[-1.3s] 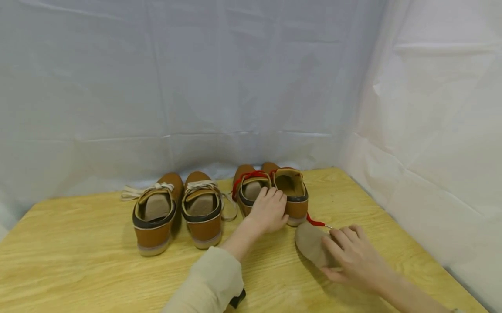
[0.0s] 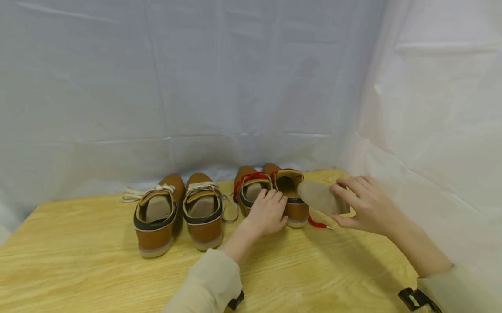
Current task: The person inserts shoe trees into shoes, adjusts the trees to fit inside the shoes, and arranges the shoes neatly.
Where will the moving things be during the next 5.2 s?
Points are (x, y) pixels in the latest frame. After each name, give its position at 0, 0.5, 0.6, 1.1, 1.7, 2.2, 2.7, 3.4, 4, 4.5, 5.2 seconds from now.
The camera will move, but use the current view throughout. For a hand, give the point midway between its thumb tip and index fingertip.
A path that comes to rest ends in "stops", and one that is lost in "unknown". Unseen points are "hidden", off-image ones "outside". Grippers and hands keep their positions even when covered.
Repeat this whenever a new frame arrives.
beige shoe insole: (322, 197) (308, 190) (307, 189) (300, 188) (294, 186) (292, 186) (292, 185) (290, 187) (288, 187) stops
right hand: (321, 200) (307, 190) (305, 188) (299, 184) (294, 184) (290, 184) (289, 182) (287, 185) (283, 185) stops

